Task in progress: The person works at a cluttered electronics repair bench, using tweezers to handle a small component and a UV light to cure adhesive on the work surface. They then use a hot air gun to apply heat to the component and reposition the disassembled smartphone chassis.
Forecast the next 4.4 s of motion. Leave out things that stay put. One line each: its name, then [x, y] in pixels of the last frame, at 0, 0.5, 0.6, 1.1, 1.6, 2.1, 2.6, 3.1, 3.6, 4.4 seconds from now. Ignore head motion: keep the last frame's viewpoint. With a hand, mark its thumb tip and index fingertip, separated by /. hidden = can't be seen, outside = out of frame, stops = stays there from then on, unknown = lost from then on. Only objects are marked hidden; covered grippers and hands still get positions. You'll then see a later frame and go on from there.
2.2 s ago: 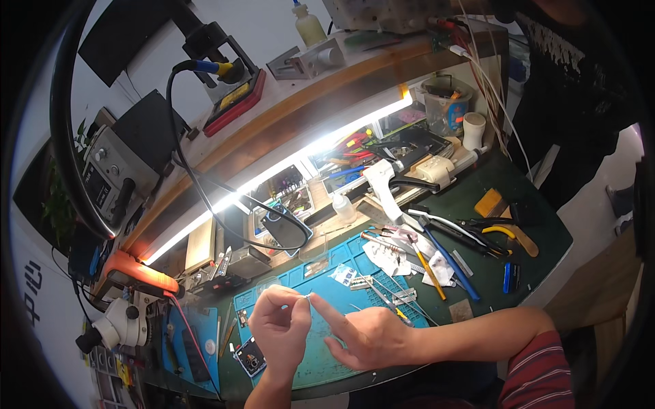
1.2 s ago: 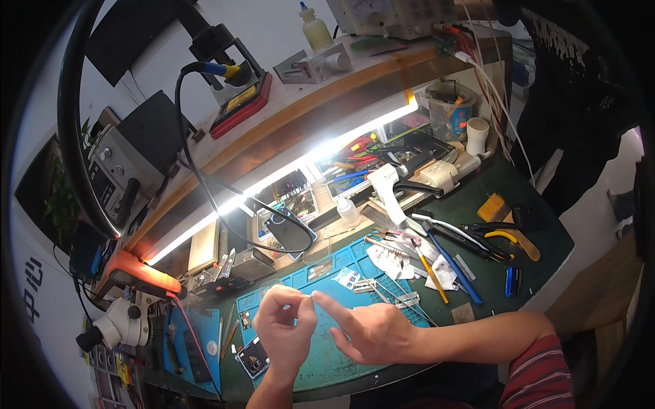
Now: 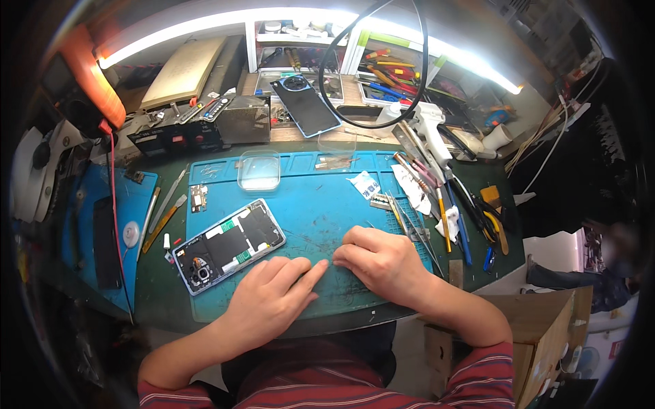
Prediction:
tiny metal component: [333, 263] [325, 275] [321, 274] [318, 276] [315, 278] [312, 280] stops
silver tweezers: [427, 246] [427, 246] [427, 246] [427, 246] [413, 222] [411, 299] [365, 333] [360, 334] stops
left hand: [307, 298]/[324, 266] [319, 284]/[314, 275] [316, 283]/[313, 275] [314, 279]/[312, 275] [302, 280]/[306, 279] [300, 284]/[302, 282] [301, 290]/[301, 287] stops
right hand: [343, 262]/[345, 259] [328, 279]/[331, 271] [326, 278]/[327, 272] [338, 278]/[338, 264] [420, 240]/[419, 222] [405, 310]/[401, 277] [339, 321]/[342, 301] [336, 323]/[336, 305] stops

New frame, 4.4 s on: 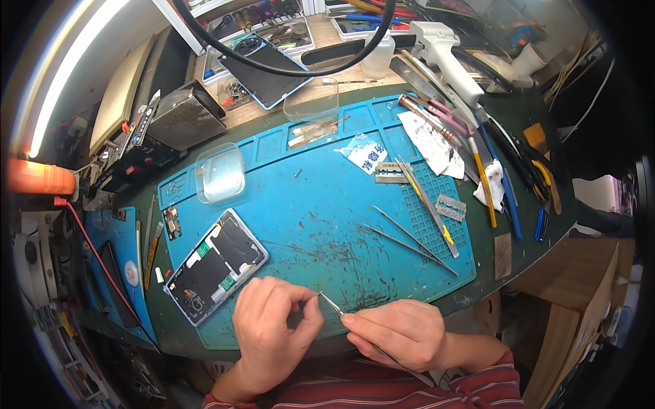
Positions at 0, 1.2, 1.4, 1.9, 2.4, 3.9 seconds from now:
silver tweezers: [379, 348] [387, 350] [389, 348] [396, 347] [394, 346] hidden
left hand: [306, 300]/[303, 302] [308, 303]/[313, 299] [303, 316]/[315, 298] [315, 326]/[317, 304] [318, 324]/[320, 302] [312, 291]/[312, 283]
right hand: [351, 332]/[345, 320] [357, 332]/[354, 316] [360, 331]/[355, 316] [366, 333]/[360, 320] [366, 332]/[358, 319] [340, 275]/[338, 272]

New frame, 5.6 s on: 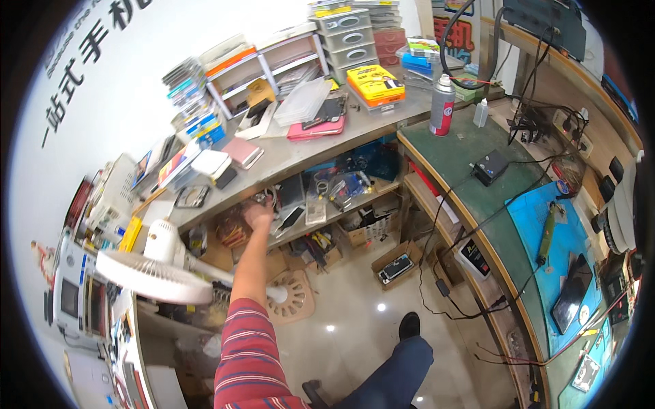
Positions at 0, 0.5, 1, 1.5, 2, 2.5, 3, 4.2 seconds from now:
black UV lamp with white cable: hidden hidden [318, 283] outside hidden hidden hidden hidden
left hand: [274, 196]/[258, 199] [272, 189]/[264, 187] [325, 276]/[326, 269] outside unknown

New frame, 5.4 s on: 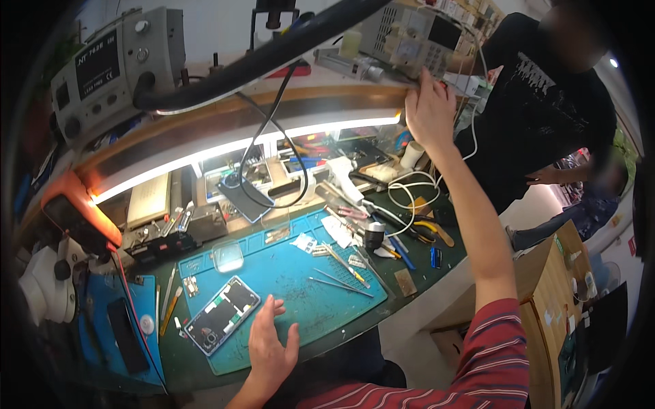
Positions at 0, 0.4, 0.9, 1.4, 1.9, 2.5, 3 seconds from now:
left hand: [293, 327]/[270, 298] [249, 356]/[257, 347] [212, 378]/[193, 363] [213, 372]/[206, 362] [212, 369]/[205, 362] [219, 373]/[210, 363] [221, 369]/[210, 359]
right hand: [414, 92]/[424, 72] [377, 244]/[359, 237] [377, 124]/[382, 114] [373, 91]/[376, 84] [359, 88]/[362, 83] [364, 85]/[367, 83] [368, 92]/[372, 91]

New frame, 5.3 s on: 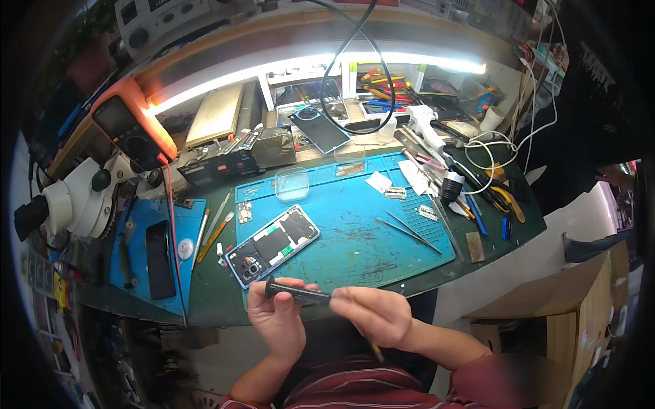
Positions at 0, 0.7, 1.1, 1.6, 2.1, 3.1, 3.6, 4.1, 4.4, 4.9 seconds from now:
black adhesive syringe: [299, 293] [294, 272] [314, 285] [318, 272] [300, 279] [288, 282] stops
tweezers with yellow band: [366, 337] [398, 227] [377, 213] [382, 301] [399, 315] [379, 307] stops
left hand: [281, 296]/[277, 289] [272, 280]/[275, 270] [290, 286]/[300, 279] [309, 281]/[309, 272] [294, 283]/[292, 272] [281, 282]/[283, 273] stops
right hand: [342, 311]/[335, 301] [369, 203]/[372, 193] [366, 195]/[370, 183] [338, 282]/[350, 267] [350, 308]/[353, 276] [349, 297]/[353, 280] [348, 296]/[353, 278] unknown

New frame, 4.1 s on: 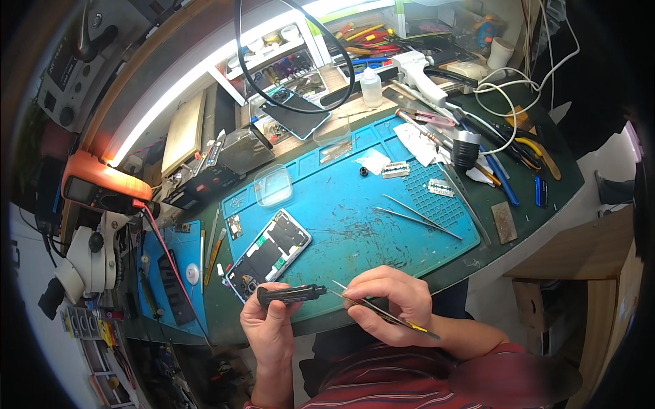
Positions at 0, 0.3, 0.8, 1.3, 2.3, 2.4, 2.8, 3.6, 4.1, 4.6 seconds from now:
black adhesive syringe: [292, 294] [291, 295] [292, 295] [292, 295] [304, 327] [291, 331] [259, 329] [199, 303] stops
tweezers with yellow band: [388, 314] [388, 314] [388, 314] [388, 315] [347, 341] [329, 354] [298, 348] [400, 262] [392, 268] [390, 264]

